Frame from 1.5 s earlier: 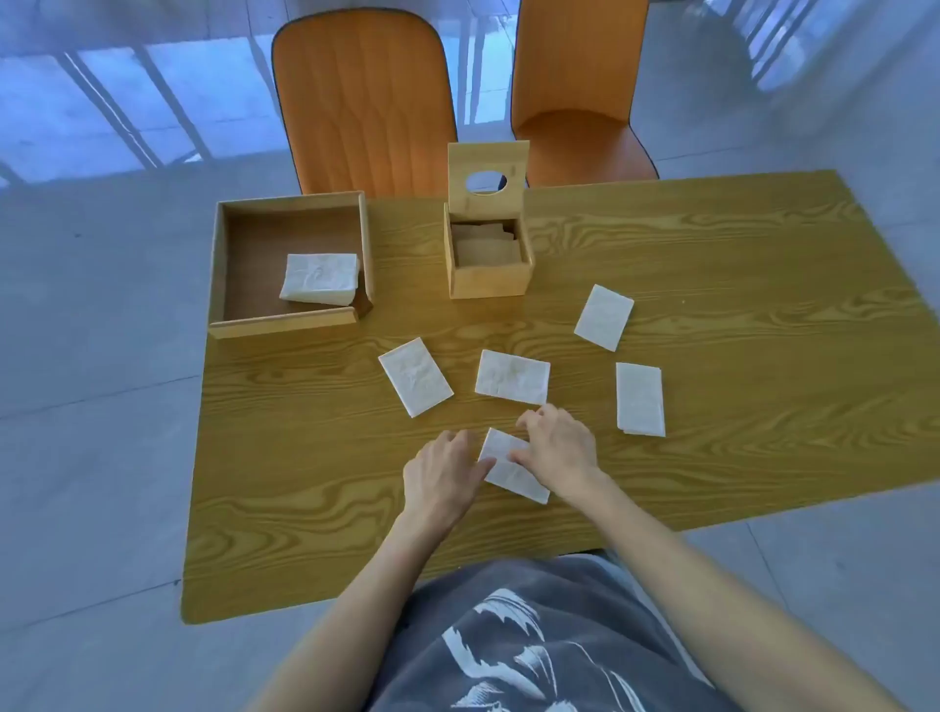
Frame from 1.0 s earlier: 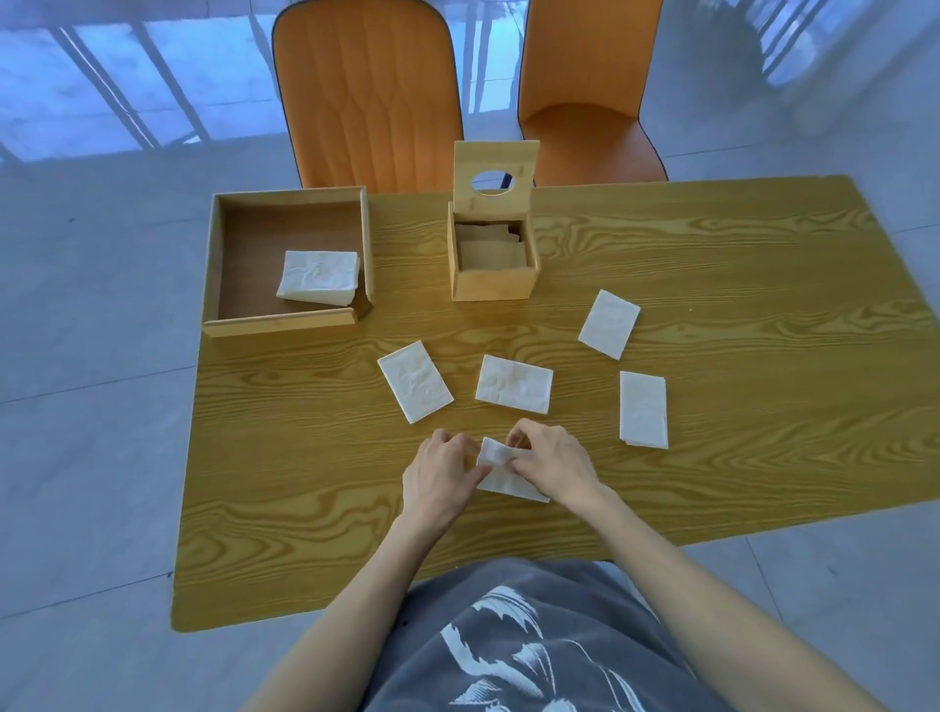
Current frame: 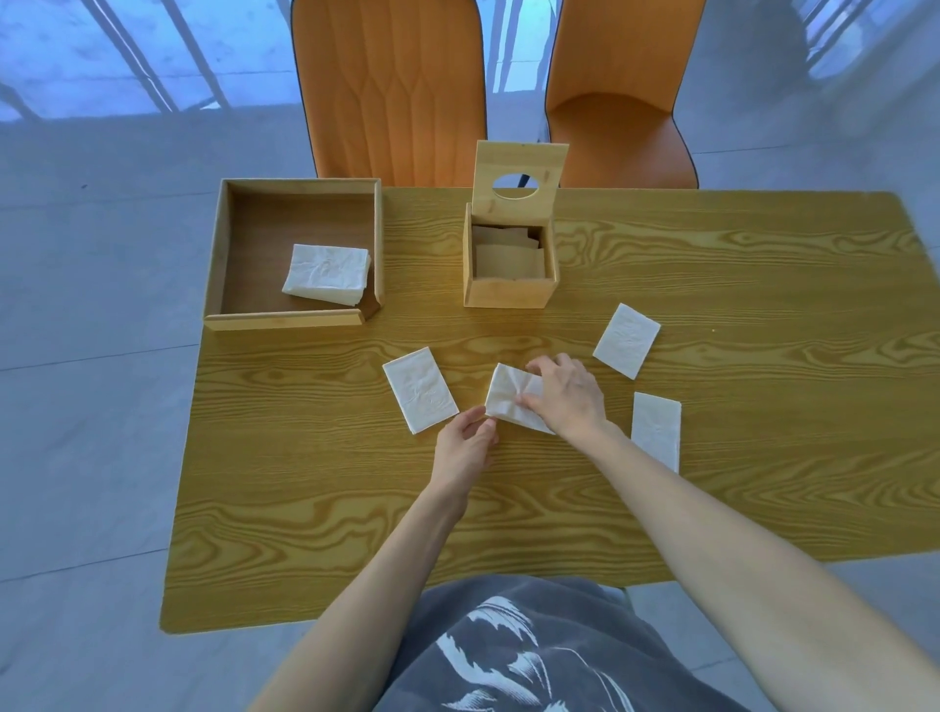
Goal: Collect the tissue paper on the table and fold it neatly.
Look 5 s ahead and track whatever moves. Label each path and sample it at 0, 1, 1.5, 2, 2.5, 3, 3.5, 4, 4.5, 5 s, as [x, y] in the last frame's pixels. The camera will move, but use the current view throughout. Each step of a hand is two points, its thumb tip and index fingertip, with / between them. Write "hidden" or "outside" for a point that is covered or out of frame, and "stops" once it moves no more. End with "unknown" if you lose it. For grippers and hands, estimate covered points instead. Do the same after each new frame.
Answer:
folded white tissue: [517, 398] [455, 418] [416, 389] [422, 390] [436, 402] [515, 427] [554, 425] [575, 428] [567, 427] hidden
folded white tissue: [656, 429] [656, 429] [656, 429] [656, 429] [656, 429] [656, 429] [651, 432] [649, 432] [617, 417] [569, 422]
left hand: [491, 419]/[485, 406] [454, 422]/[456, 417] [381, 404]/[375, 399] [394, 395]/[385, 389] [418, 411]/[406, 403] [509, 422]/[503, 419] [547, 416]/[541, 412] [569, 421]/[561, 413] [562, 413]/[559, 409] [569, 411]/[559, 412]
right hand: [517, 394]/[533, 366] [461, 405]/[459, 412] [421, 377]/[430, 377] [425, 379]/[460, 357] [440, 404]/[455, 383] [532, 423]/[535, 420] [671, 420]/[681, 420] [663, 420]/[685, 419] [629, 405]/[627, 405] [582, 407]/[587, 415]

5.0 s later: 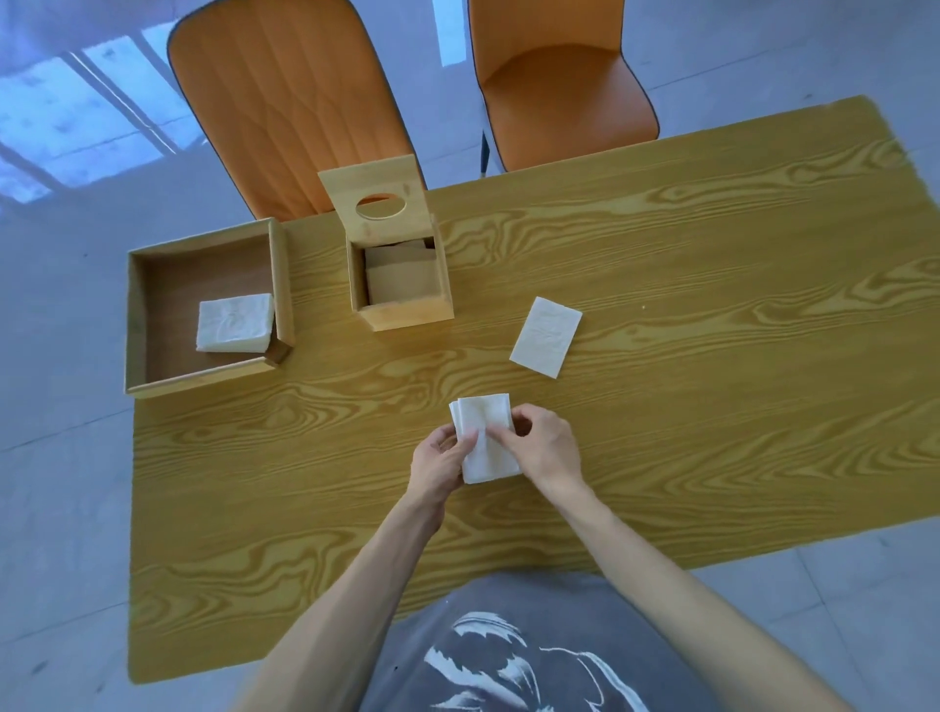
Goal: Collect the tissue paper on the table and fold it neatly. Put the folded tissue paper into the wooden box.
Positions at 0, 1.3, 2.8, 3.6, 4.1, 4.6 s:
folded white tissue: [486, 436] [463, 404] hidden hidden hidden hidden
folded white tissue: [546, 336] [527, 353] [419, 434] [424, 434] [404, 330] [387, 266]
left hand: [476, 429]/[473, 428] [444, 399]/[441, 395] [396, 452]/[393, 430] [396, 454]/[396, 435] [369, 333]/[364, 316] [353, 260]/[352, 255]
right hand: [490, 422]/[503, 426] [540, 356]/[540, 360] [439, 444]/[441, 429] [448, 441]/[446, 425] [431, 331]/[438, 314] [413, 246]/[423, 251]

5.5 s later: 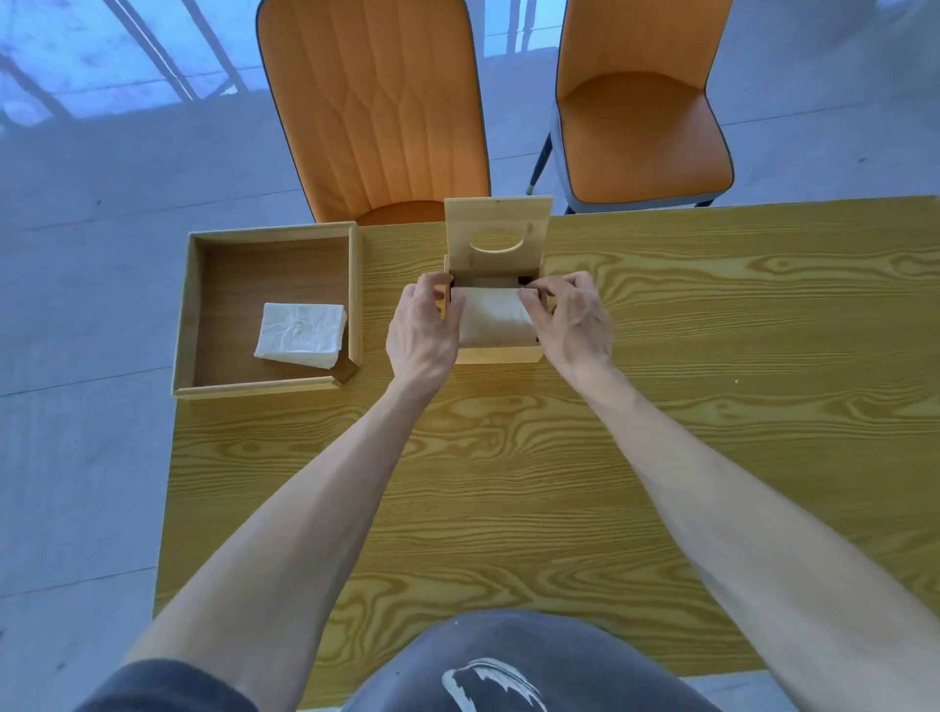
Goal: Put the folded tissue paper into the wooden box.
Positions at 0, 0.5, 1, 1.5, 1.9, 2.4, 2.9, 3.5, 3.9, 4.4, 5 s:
stack of white tissues: [301, 333] [301, 333] [301, 333] [298, 329] [302, 330] [272, 349] [266, 341] [268, 341] [341, 340] [471, 315] [491, 307]
left hand: [459, 290]/[447, 279] [434, 302]/[427, 305] [271, 332]/[259, 320] [269, 328]/[240, 310] [278, 336]/[272, 332] [257, 364]/[254, 337] [255, 356]/[252, 333] [255, 350]/[248, 336] [313, 338]/[307, 322] [433, 294]/[430, 291] [457, 283]/[446, 285]
right hand: [525, 289]/[530, 290] [510, 293]/[515, 271] [333, 339]/[325, 323] [297, 358]/[300, 355] [301, 353]/[301, 339] [293, 341]/[290, 327] [289, 342]/[281, 323] [298, 338]/[296, 324] [370, 343]/[382, 323] [514, 302]/[525, 299] [530, 288]/[538, 300]

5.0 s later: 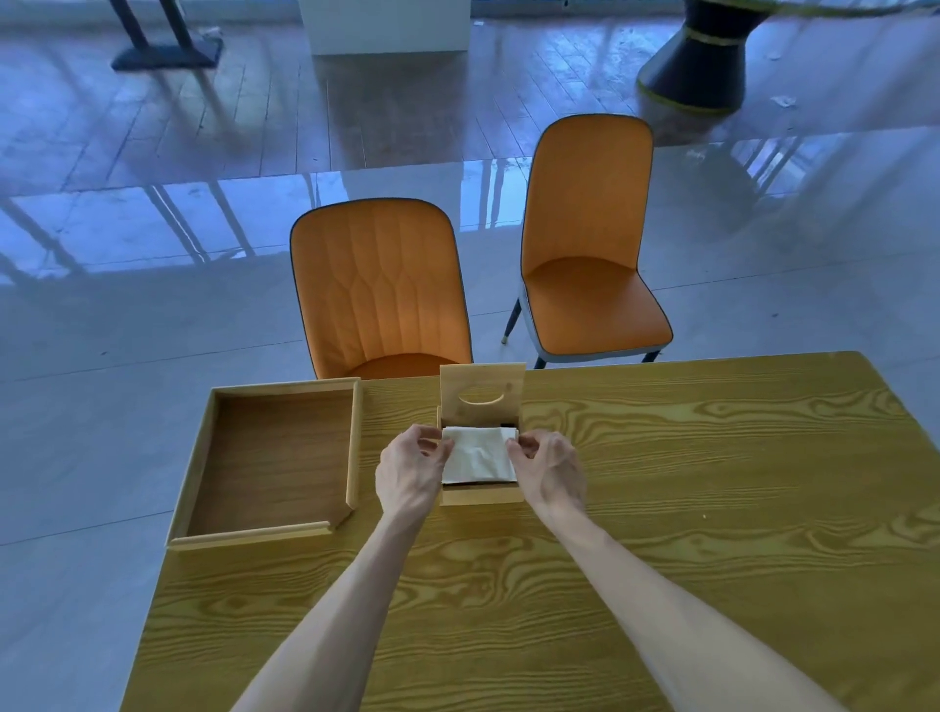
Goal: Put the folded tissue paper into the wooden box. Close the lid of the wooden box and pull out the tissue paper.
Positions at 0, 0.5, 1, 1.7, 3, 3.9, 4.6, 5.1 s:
wooden box lid with oval hole: [482, 395] [482, 395] [482, 391] [487, 415] [486, 447] stops
left hand: [449, 434]/[439, 435] [449, 429]/[428, 405] [433, 361]/[439, 392] [454, 414]/[450, 411] [469, 468]/[438, 440] stops
right hand: [512, 436]/[519, 446] [515, 424]/[531, 403] [526, 347]/[525, 387] [526, 403]/[528, 409] [510, 455]/[519, 428] [484, 435]/[478, 418] [491, 436]/[492, 436] [483, 440]/[484, 435]

